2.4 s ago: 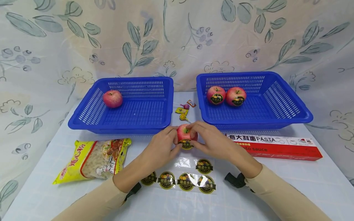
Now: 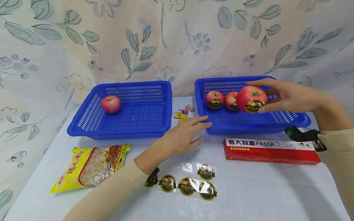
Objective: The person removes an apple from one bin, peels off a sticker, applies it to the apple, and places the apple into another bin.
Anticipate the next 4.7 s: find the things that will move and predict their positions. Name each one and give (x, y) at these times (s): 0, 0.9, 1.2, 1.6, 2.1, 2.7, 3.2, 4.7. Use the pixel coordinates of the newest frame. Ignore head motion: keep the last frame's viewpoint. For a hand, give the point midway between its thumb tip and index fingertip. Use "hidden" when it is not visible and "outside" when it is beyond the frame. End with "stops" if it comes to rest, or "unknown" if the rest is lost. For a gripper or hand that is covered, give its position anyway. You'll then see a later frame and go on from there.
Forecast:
red apple: (111, 104) (111, 104) (111, 104) (111, 104) (111, 104) (111, 104) (114, 106) (178, 136)
left hand: (208, 133) (208, 132) (205, 131) (176, 115) (136, 96) (115, 98) (112, 104) (181, 136)
right hand: (255, 99) (256, 97) (258, 93) (245, 85) (201, 117) (168, 143) (167, 143) (188, 137)

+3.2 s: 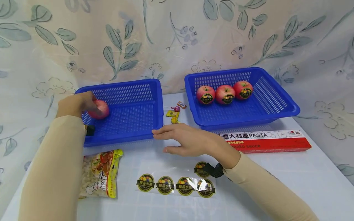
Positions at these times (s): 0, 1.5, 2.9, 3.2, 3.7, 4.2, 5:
red apple: (99, 110) (171, 137) (186, 142) stops
round black and gold sticker: (202, 169) (202, 169) (202, 169) (202, 169) (201, 178) (193, 169) (185, 155)
clear sticker sheet: (176, 178) (176, 178) (176, 178) (176, 178) (175, 188) (171, 192) (173, 184)
left hand: (97, 107) (173, 136) (184, 172) (191, 177) (189, 177) (184, 174) (180, 156)
right hand: (159, 145) (180, 137) (207, 160) (206, 176) (203, 174) (200, 165) (192, 151)

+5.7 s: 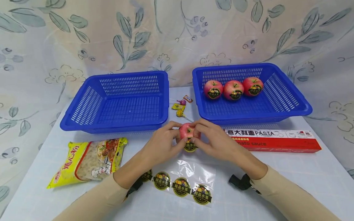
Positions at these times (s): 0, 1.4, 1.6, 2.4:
red apple: (189, 134) (192, 140) (205, 143) (222, 91)
round black and gold sticker: (190, 146) (193, 149) (207, 153) (226, 98)
left hand: (183, 143) (183, 146) (187, 131) (204, 126)
right hand: (195, 140) (193, 142) (206, 142) (225, 90)

